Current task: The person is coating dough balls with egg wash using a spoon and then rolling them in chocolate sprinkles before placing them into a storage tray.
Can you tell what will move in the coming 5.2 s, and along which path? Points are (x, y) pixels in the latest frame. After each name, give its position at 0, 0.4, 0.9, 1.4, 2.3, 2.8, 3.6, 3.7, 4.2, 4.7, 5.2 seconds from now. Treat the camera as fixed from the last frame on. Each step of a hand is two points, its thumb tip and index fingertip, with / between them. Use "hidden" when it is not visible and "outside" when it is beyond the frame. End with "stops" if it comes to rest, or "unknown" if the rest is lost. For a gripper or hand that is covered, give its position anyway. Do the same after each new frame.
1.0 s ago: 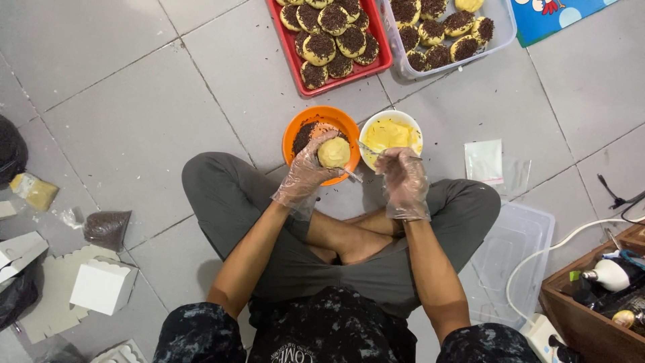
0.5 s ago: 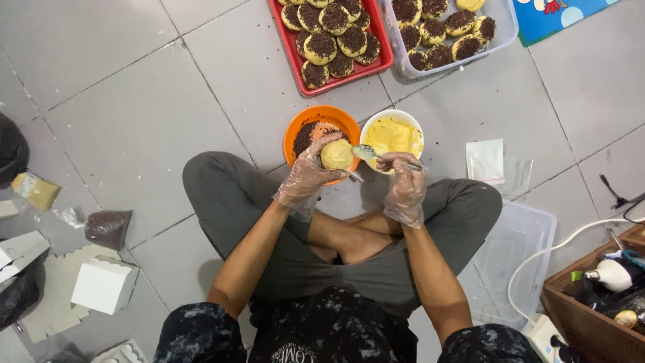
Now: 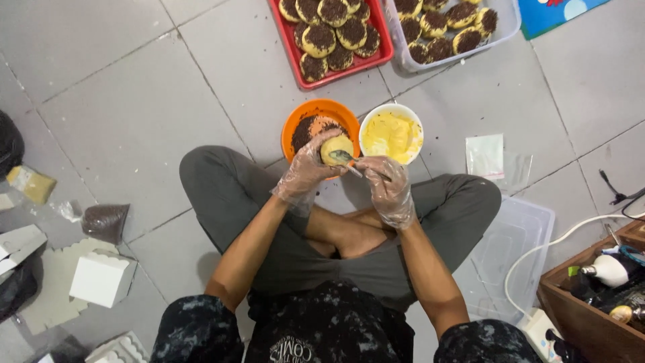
plain yellow dough ball: (337, 150) (337, 154) (338, 162) (340, 161) (340, 159) (340, 160) (341, 160) (341, 162) (342, 162) (339, 159) (339, 157)
metal spoon: (359, 162) (363, 152) (369, 155) (376, 157) (376, 155) (374, 155) (371, 159) (377, 158) (377, 160) (381, 156) (375, 160)
left hand: (345, 174)/(335, 131) (347, 174)/(337, 133) (343, 181)/(339, 140) (345, 177)/(345, 138) (347, 176)/(343, 139) (346, 175)/(341, 136) (348, 175)/(346, 140) (348, 175)/(346, 140) (349, 177)/(346, 142) (348, 179)/(340, 135) (348, 177)/(338, 135)
right hand: (370, 166)/(359, 166) (374, 161)/(363, 161) (384, 153)/(373, 155) (382, 158)/(373, 163) (390, 154)/(380, 156) (385, 153)/(375, 154) (386, 157)/(373, 161) (390, 156)/(376, 159) (391, 156)/(379, 158) (392, 154)/(378, 155) (377, 158)/(373, 163)

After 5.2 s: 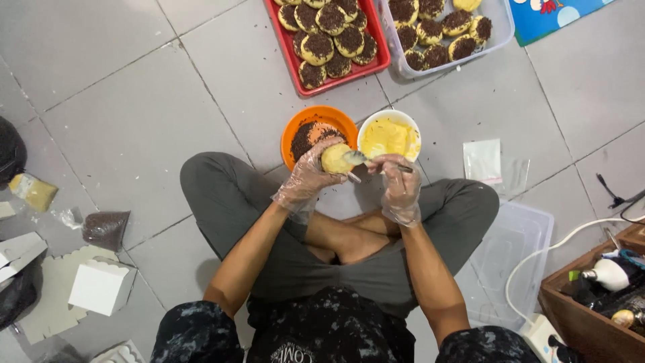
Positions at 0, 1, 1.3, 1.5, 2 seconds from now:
metal spoon: (373, 162) (402, 143) (411, 143) (402, 146) (368, 156)
right hand: (375, 160)/(372, 165) (400, 142)/(399, 146) (431, 141)/(420, 141) (429, 142)/(416, 145) (378, 156)/(366, 162)

